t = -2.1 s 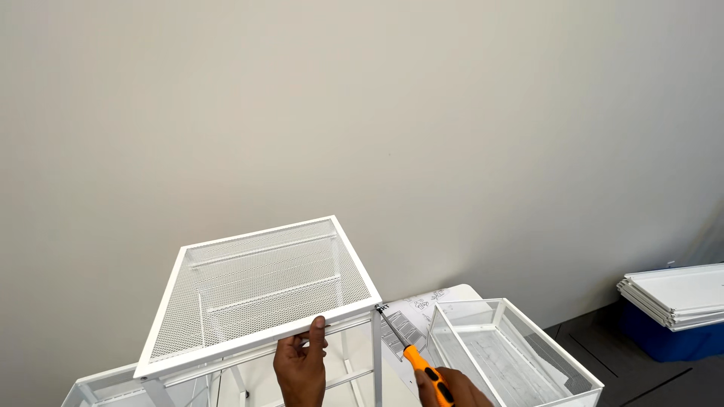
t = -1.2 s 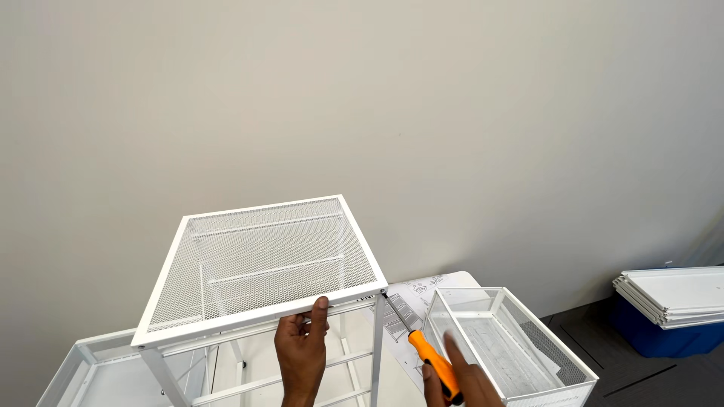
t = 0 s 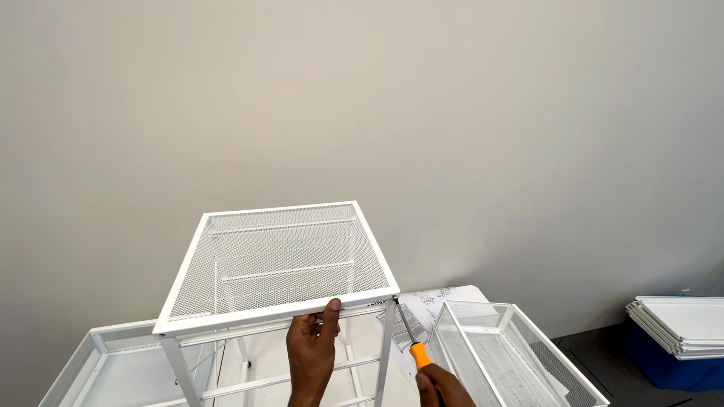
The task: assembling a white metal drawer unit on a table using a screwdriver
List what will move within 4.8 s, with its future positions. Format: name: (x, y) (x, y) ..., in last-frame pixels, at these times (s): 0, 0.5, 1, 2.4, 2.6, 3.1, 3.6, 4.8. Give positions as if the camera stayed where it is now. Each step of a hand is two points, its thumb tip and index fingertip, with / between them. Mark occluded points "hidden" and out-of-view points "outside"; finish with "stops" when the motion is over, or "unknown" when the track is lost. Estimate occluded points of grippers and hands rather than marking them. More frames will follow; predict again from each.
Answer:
left hand: (334, 304)/(336, 312) (335, 305)/(336, 312) (335, 304)/(336, 314) (336, 301)/(343, 319) stops
right hand: (429, 373)/(428, 367) (416, 389)/(427, 360) (437, 363)/(438, 360) (432, 364)/(443, 349) (440, 352)/(443, 349) (435, 380)/(448, 359) (432, 359)/(438, 341) (437, 358)/(451, 379)

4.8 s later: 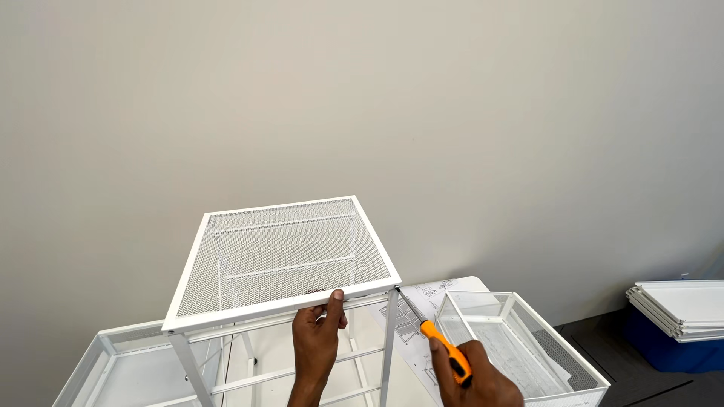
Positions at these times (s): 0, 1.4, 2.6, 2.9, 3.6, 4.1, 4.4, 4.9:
right hand: (439, 344)/(454, 365) (432, 361)/(435, 333) (439, 346)/(452, 326) (440, 354)/(438, 346) (445, 351)/(450, 330) (443, 369)/(440, 334) (432, 357)/(446, 341) (433, 355)/(434, 331)

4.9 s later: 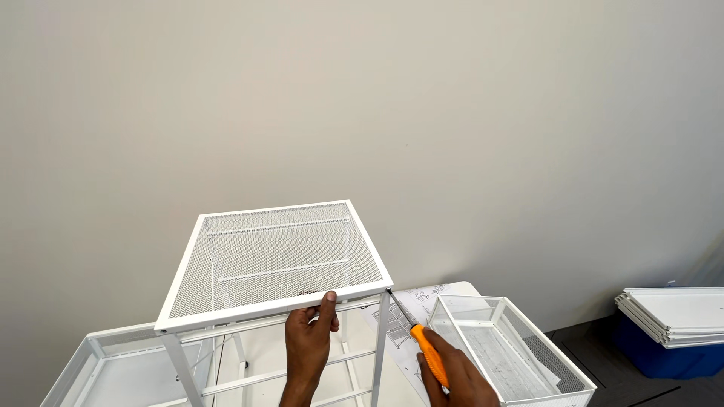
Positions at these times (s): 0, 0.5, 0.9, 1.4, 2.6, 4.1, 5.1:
orange-handled screwdriver: (420, 336) (417, 334) (416, 343) (413, 348) outside outside outside
left hand: (331, 295)/(336, 321) (331, 297)/(336, 324) (327, 300)/(329, 342) (327, 302)/(328, 345) (303, 334)/(311, 333) outside outside
right hand: (425, 356)/(425, 332) (417, 346)/(430, 334) (422, 362)/(425, 345) (411, 363)/(421, 343) outside outside outside

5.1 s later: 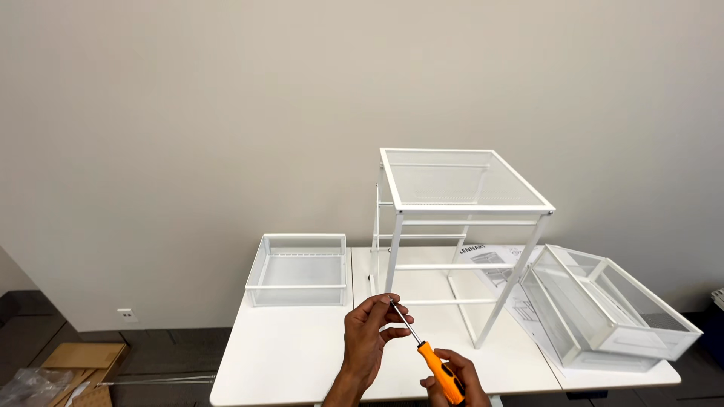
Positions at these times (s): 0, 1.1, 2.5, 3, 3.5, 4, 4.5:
orange-handled screwdriver: (428, 353) (421, 256) (417, 253) (419, 250) (417, 262) stops
small dark screw: (391, 302) (405, 215) (401, 217) (403, 219) stops
left hand: (387, 298)/(400, 301) (399, 241)/(399, 233) (400, 243)/(400, 238) (401, 243)/(401, 237) (398, 249)/(395, 246) (391, 249)/(397, 247) (392, 250)/(396, 247)
right hand: (437, 376)/(437, 354) (425, 269)/(428, 255) (417, 265)/(417, 256) (420, 255)/(434, 254) (418, 274)/(421, 261) (415, 272)/(427, 268) (421, 268)/(425, 272)

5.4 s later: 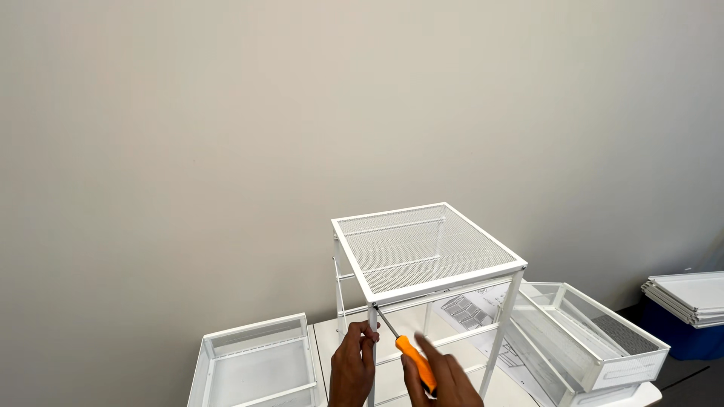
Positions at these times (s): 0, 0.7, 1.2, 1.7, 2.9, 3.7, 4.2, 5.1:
right hand: (405, 357)/(418, 338) (410, 363)/(421, 361) (417, 364)/(409, 370) (402, 369)/(412, 342) (423, 357)/(414, 365) (415, 359)/(408, 344) (405, 374)/(402, 350) (407, 361)/(415, 351)

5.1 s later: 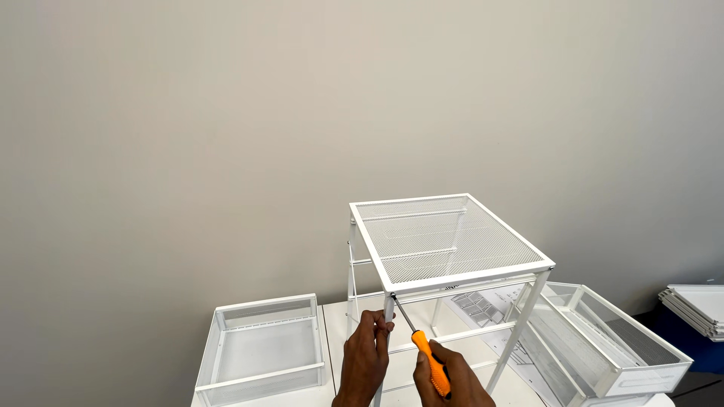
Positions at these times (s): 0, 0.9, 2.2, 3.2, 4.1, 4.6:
right hand: (424, 353)/(433, 343) (427, 354)/(439, 338) (431, 350)/(440, 319) (442, 355)/(440, 339) (432, 362)/(433, 352) (432, 360)/(443, 350)

